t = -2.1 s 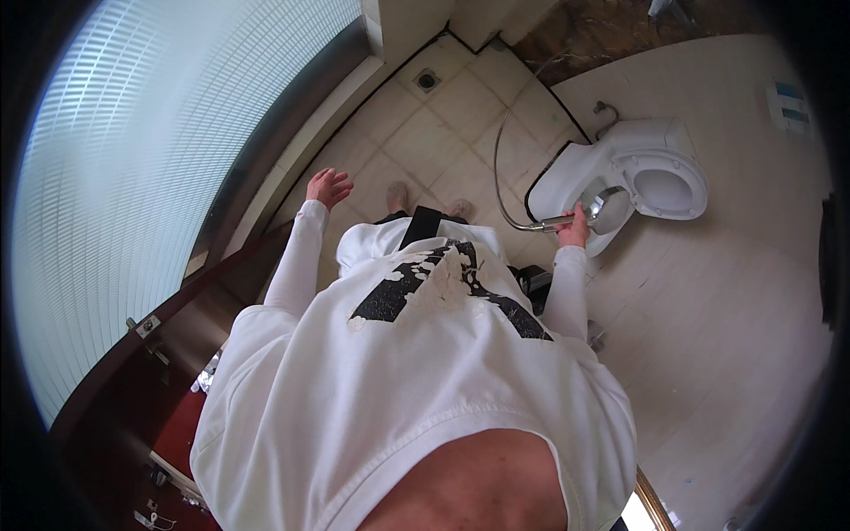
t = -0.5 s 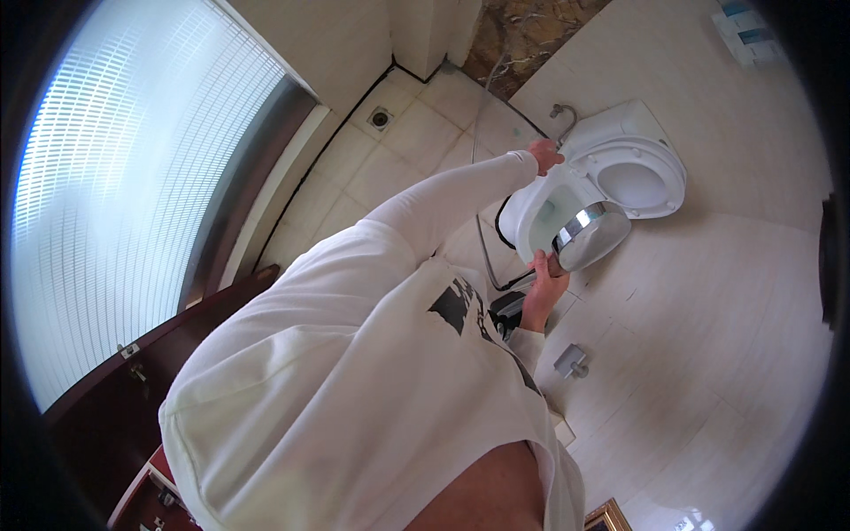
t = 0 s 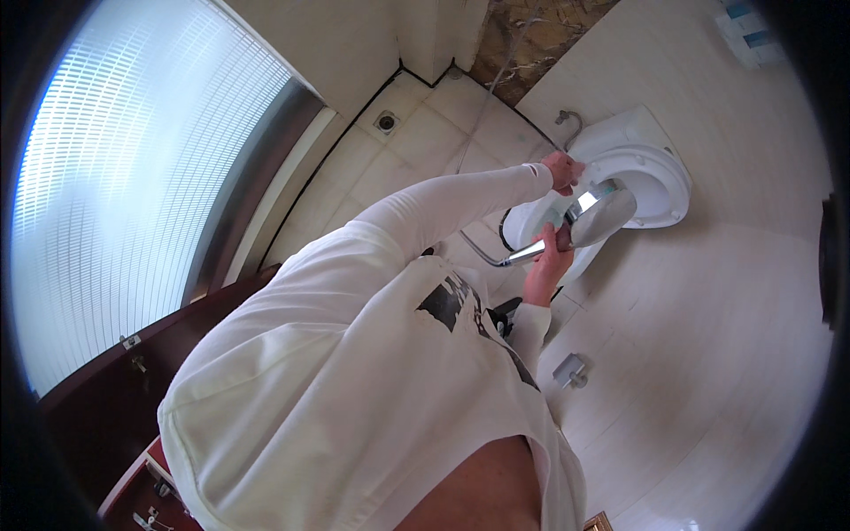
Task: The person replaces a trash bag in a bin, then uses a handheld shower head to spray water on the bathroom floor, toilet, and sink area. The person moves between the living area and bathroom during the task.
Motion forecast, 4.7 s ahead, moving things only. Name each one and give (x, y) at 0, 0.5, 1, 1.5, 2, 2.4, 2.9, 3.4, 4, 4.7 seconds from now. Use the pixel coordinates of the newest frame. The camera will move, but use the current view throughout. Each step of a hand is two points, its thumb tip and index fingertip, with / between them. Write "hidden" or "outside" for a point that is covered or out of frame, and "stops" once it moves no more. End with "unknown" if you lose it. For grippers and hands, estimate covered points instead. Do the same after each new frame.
chrome handheld shower head: (592, 220) (602, 181) (595, 186) (596, 186) (599, 162) (593, 145) (604, 152) (603, 158) (593, 143) (610, 178)
left hand: (579, 175)/(572, 182) (531, 212)/(550, 180) (528, 221)/(538, 206) (531, 222)/(539, 202) (535, 201)/(540, 181) (534, 184)/(534, 168) (548, 205)/(550, 185) stops
right hand: (553, 224)/(552, 219) (568, 177)/(565, 182) (603, 188)/(604, 177) (610, 185)/(616, 179) (600, 171)/(594, 155) (562, 169)/(556, 157) (585, 177)/(572, 165) (599, 189)/(583, 170) (590, 175)/(575, 162) (570, 190)/(579, 184)

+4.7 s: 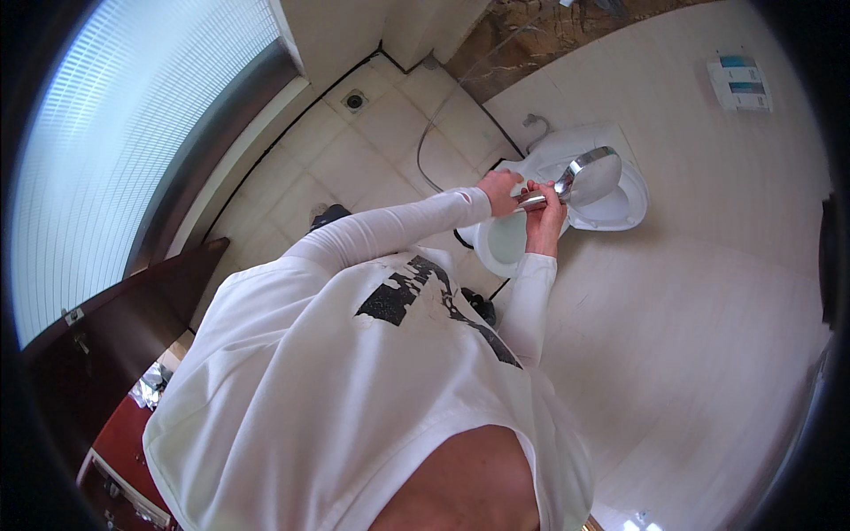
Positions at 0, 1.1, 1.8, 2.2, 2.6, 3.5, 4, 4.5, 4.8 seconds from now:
chrome handheld shower head: (582, 179) (547, 174) (425, 169) (377, 191) (423, 199) (485, 193) (536, 292) (555, 225) (583, 196)
left hand: (513, 200)/(518, 181) (494, 137)/(490, 132) (285, 117)/(279, 112) (236, 184)/(230, 179) (255, 140)/(250, 133) (344, 20)/(346, 19) (379, 14)/(379, 15) (549, 23)/(551, 24) (561, 35)/(559, 33)
right hand: (543, 186)/(550, 182) (518, 199)/(521, 191) (436, 201)/(446, 185) (403, 212)/(407, 192) (435, 227)/(445, 215) (466, 216)/(480, 218) (512, 268)/(513, 271) (529, 224)/(531, 227) (555, 197)/(565, 197)

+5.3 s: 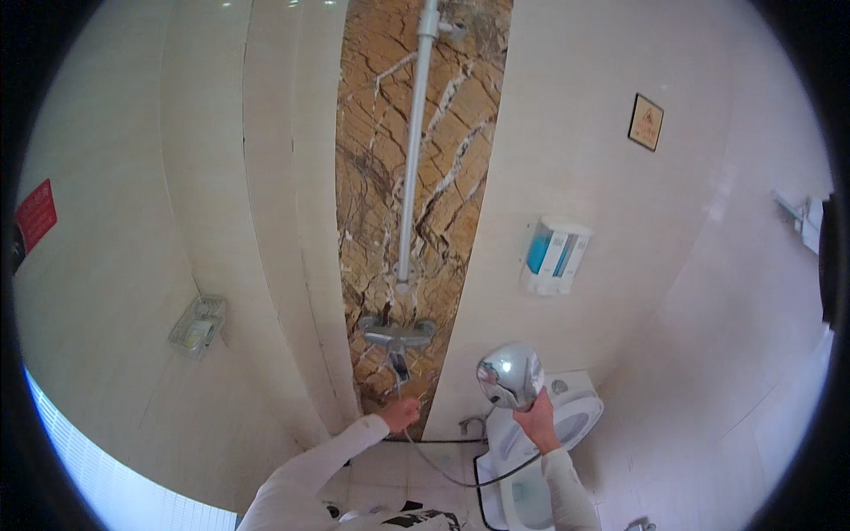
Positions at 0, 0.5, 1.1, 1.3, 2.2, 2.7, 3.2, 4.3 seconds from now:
chrome handheld shower head: (513, 380) (403, 213) (462, 111) (498, 3) outside outside outside outside
left hand: (418, 414)/(415, 406) (435, 335)/(442, 310) (443, 233)/(432, 201) (416, 138)/(389, 105) (424, 140)/(414, 133) stops
right hand: (514, 407)/(533, 383) (405, 270)/(402, 244) (458, 159)/(469, 142) (491, 54)/(500, 38) outside outside outside outside

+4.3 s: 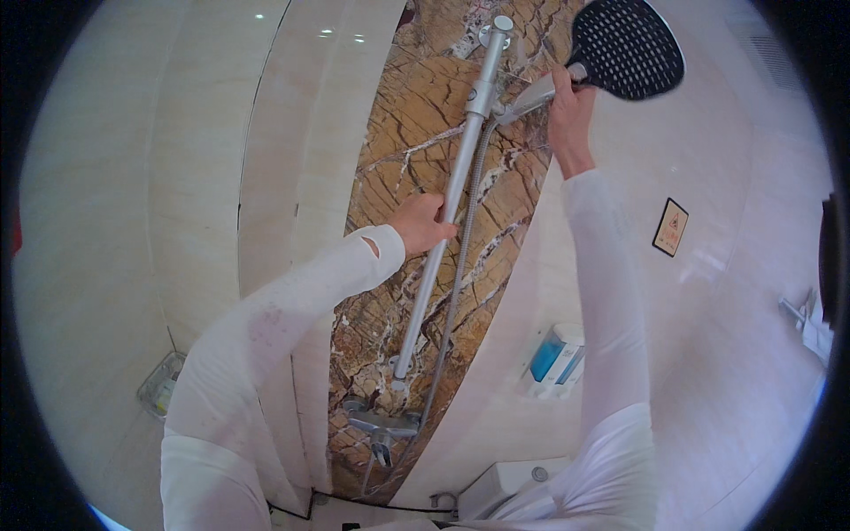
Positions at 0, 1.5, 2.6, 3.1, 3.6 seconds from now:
chrome handheld shower head: (611, 58) (582, 43) hidden hidden hidden
left hand: (448, 231)/(439, 217) (432, 406)/(418, 357) outside outside unknown
right hand: (558, 67)/(562, 70) (530, 60)/(543, 65) outside unknown

